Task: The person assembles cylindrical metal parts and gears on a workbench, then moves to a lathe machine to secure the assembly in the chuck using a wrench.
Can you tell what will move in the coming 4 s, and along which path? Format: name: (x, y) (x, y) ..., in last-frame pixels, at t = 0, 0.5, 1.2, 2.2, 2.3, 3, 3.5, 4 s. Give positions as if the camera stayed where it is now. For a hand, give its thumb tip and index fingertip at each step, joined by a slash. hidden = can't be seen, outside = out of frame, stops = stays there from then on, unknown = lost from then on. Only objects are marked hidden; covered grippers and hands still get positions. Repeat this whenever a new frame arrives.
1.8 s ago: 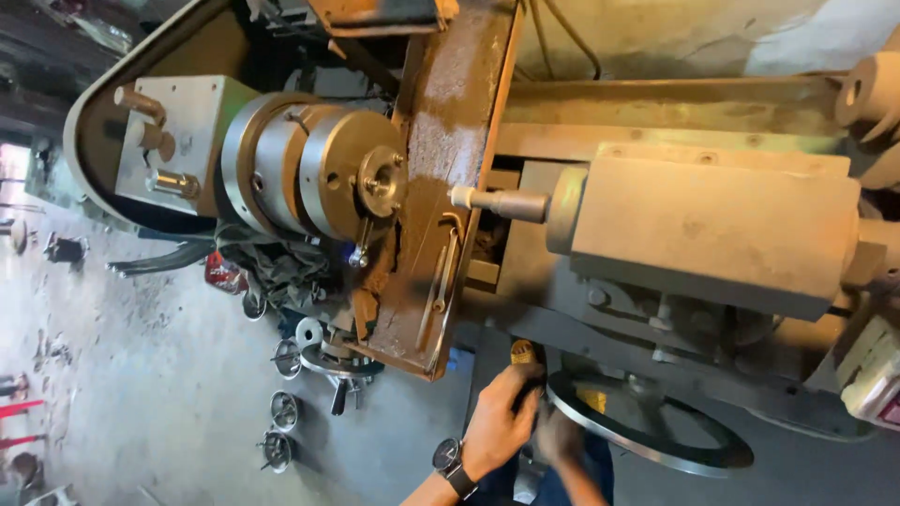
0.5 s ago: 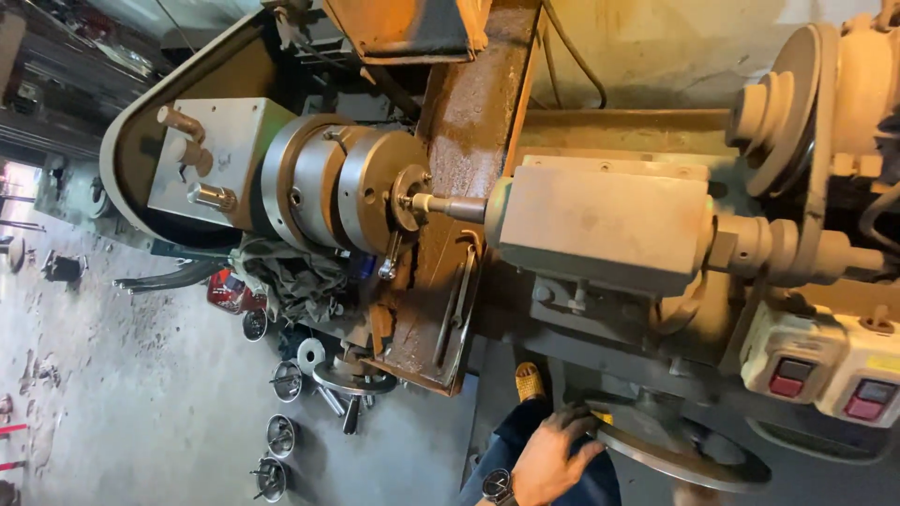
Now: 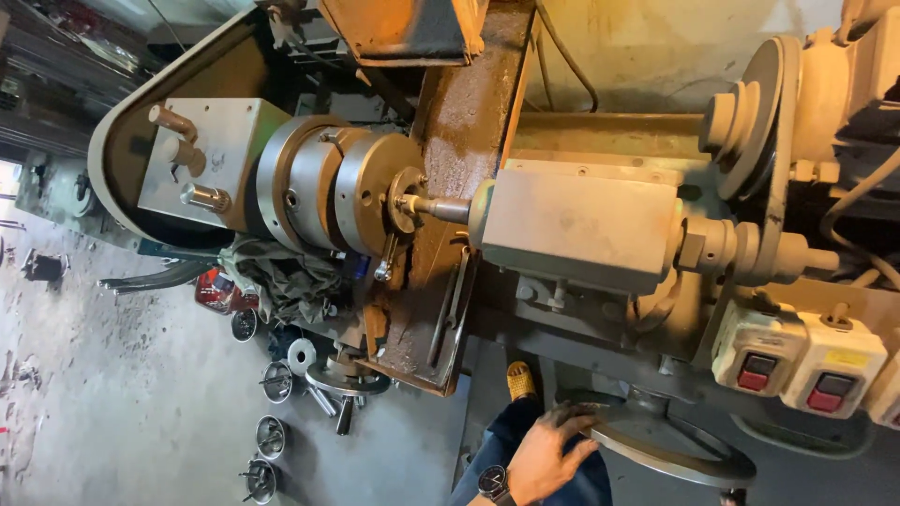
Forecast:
round steel lathe chuck: (340, 186) (340, 186) (386, 196) (364, 220) (372, 219) (381, 214) (381, 214) (411, 217)
straight metal rod: (446, 312) (446, 312) (446, 312) (465, 340) (448, 346) (401, 377) (398, 392) (437, 369)
large spoked handwheel: (654, 437) (649, 430) (610, 458) stops
small chrome handwheel: (347, 378) (347, 378) (347, 378) (347, 378) (347, 378) (384, 392) (335, 422) (335, 422)
left hand: (595, 445)/(592, 420) (596, 455)/(594, 431) (364, 119)/(347, 110) (336, 244)/(297, 225) (349, 183)/(325, 159) (349, 369)/(335, 368) (287, 345)/(282, 333) (386, 147)/(370, 154)

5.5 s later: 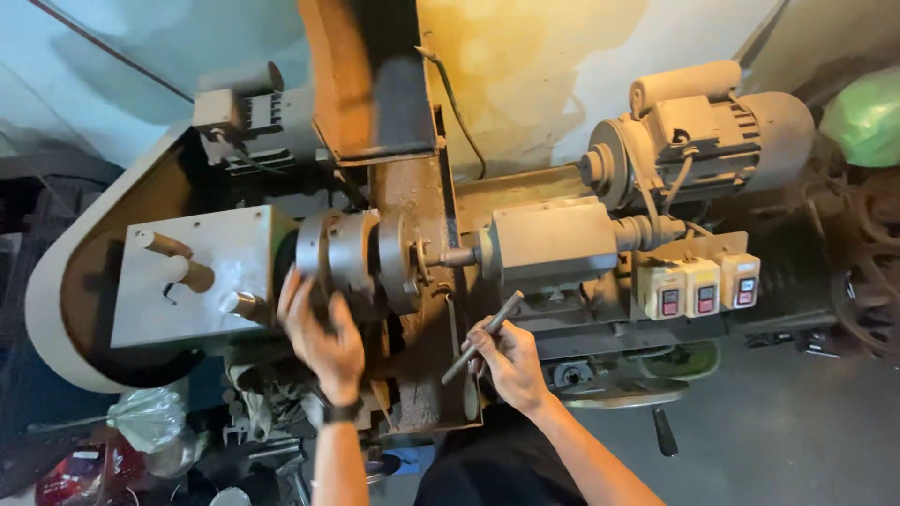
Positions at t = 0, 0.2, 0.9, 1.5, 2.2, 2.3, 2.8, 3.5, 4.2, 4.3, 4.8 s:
round steel lathe chuck: (357, 259) (352, 269) (354, 272) (340, 264) (336, 254) (321, 254) (237, 297) (237, 297) (362, 280) (358, 278) (363, 285)
straight metal rod: (482, 337) (484, 331) (403, 174) (472, 170) (473, 185) (473, 189) (478, 308) (434, 372) (519, 227) stops
small chrome handwheel: (371, 467) (371, 467) (371, 467) (371, 467) (371, 467) (371, 467) (318, 450) (339, 484) stops
left hand: (335, 295)/(306, 279) (318, 220)/(299, 211) (339, 206)/(315, 224) (324, 243)/(300, 231) (336, 218)/(313, 213) (326, 261)/(299, 244) (282, 449)/(263, 457) (282, 455)/(266, 483) (336, 236)/(315, 234) (333, 285)/(303, 268) (331, 230)/(303, 215)
right hand: (474, 334)/(471, 343) (479, 323)/(475, 330) (392, 180)/(407, 195) (462, 169)/(464, 174) (463, 183)/(467, 186) (462, 185)/(466, 187) (474, 293)/(474, 290) (416, 370)/(414, 362) (509, 221)/(506, 224) (506, 221)/(503, 224) (502, 224)/(498, 227)

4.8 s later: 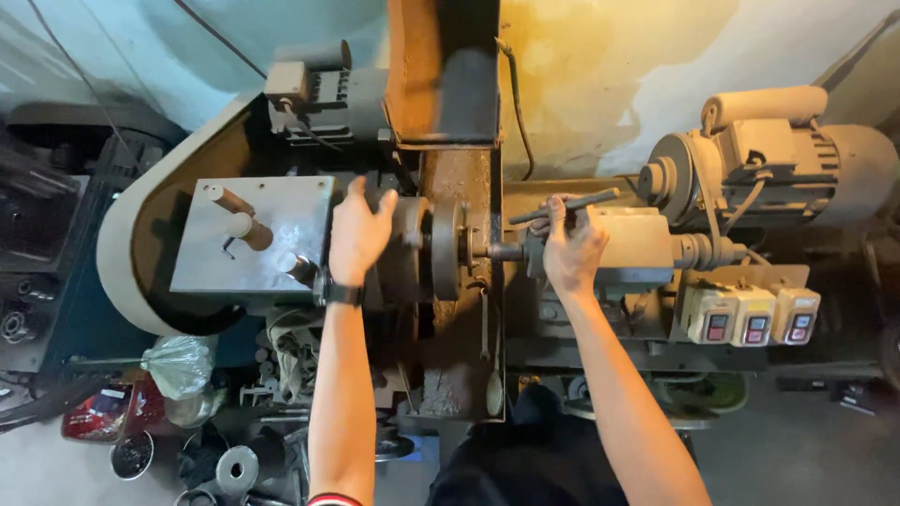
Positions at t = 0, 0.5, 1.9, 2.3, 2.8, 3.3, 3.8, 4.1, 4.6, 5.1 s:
round steel lathe chuck: (408, 249) (395, 244) (411, 246) (407, 242) (411, 251) (389, 250) (389, 250) (389, 250) (405, 261) (405, 263)
straight metal rod: (564, 207) (585, 216) (561, 224) (563, 223) (560, 224) (585, 256) (416, 413) (478, 371) (556, 239) (558, 240)
small chrome handwheel: (380, 446) (380, 446) (380, 446) (380, 446) (380, 446) (380, 446) (350, 439) (352, 455) stops
left hand: (384, 189)/(359, 173) (367, 375)/(355, 359) (392, 185)/(374, 194) (385, 298)/(354, 277) (395, 208)/(364, 199) (348, 406)/(346, 394) (324, 428)/(326, 436) (317, 420)/(300, 442) (392, 198)/(367, 198) (390, 325)/(360, 311)
right hand: (554, 199)/(548, 203) (583, 205)/(573, 204) (550, 218)/(547, 218) (557, 214)/(554, 214) (552, 215)/(548, 217) (599, 251)/(594, 247) (406, 420)/(400, 413) (472, 367)/(463, 363) (545, 231)/(544, 234) (549, 233)/(543, 237)

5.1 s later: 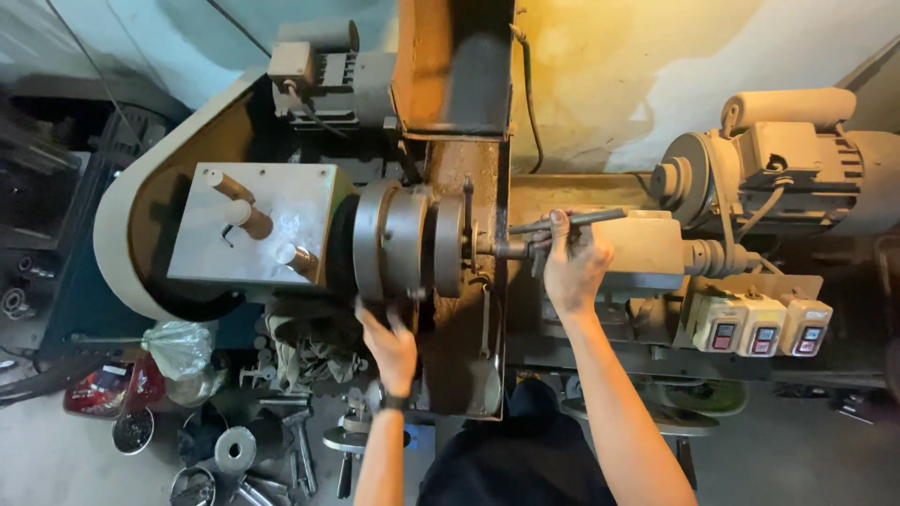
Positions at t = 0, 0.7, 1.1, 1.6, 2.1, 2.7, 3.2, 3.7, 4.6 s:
round steel lathe chuck: (408, 243) (408, 245) (403, 239) (403, 239) (410, 256) (406, 246) (407, 250) (391, 255) (391, 255)
straight metal rod: (567, 221) (566, 228) (522, 354) (433, 419) (563, 217) (569, 209) (566, 208) (605, 240) (574, 325)
small chrome handwheel: (357, 440) (357, 440) (357, 440) (362, 424) (374, 449) stops
left hand: (392, 307)/(362, 292) (385, 284)/(354, 268) (312, 430)/(302, 425) (323, 412)/(332, 427) (395, 200)/(367, 177) (387, 310)/(357, 291) (385, 195)/(356, 200) (361, 385)/(346, 370) (320, 407)/(303, 424)
right hand: (558, 213)/(552, 217) (556, 221)/(551, 221) (521, 346)/(510, 348) (428, 427)/(419, 426) (558, 208)/(555, 213) (560, 200)/(555, 208) (558, 199)/(552, 207) (613, 231)/(601, 229) (560, 312)/(548, 310)

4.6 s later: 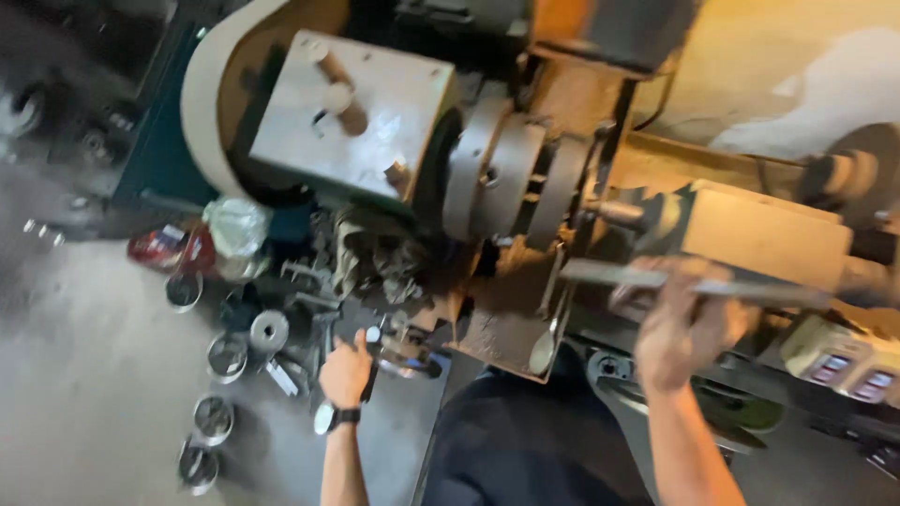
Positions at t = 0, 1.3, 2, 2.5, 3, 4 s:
round steel lathe chuck: (515, 174) (538, 205) (524, 199) (507, 198) (508, 191) (515, 205)
straight metal rod: (695, 285) (696, 180) (701, 181) (595, 109) (649, 91) (516, 342)
left hand: (363, 332)/(342, 345) (483, 189)/(465, 162) (488, 147)/(462, 117) (498, 127)/(465, 137) (493, 121)/(459, 131) (498, 123)/(474, 133)
right hand: (681, 269)/(664, 266) (691, 167)/(679, 175) (700, 167)/(684, 173) (575, 119)/(582, 143) (634, 85)/(626, 90) (524, 331)/(509, 320)

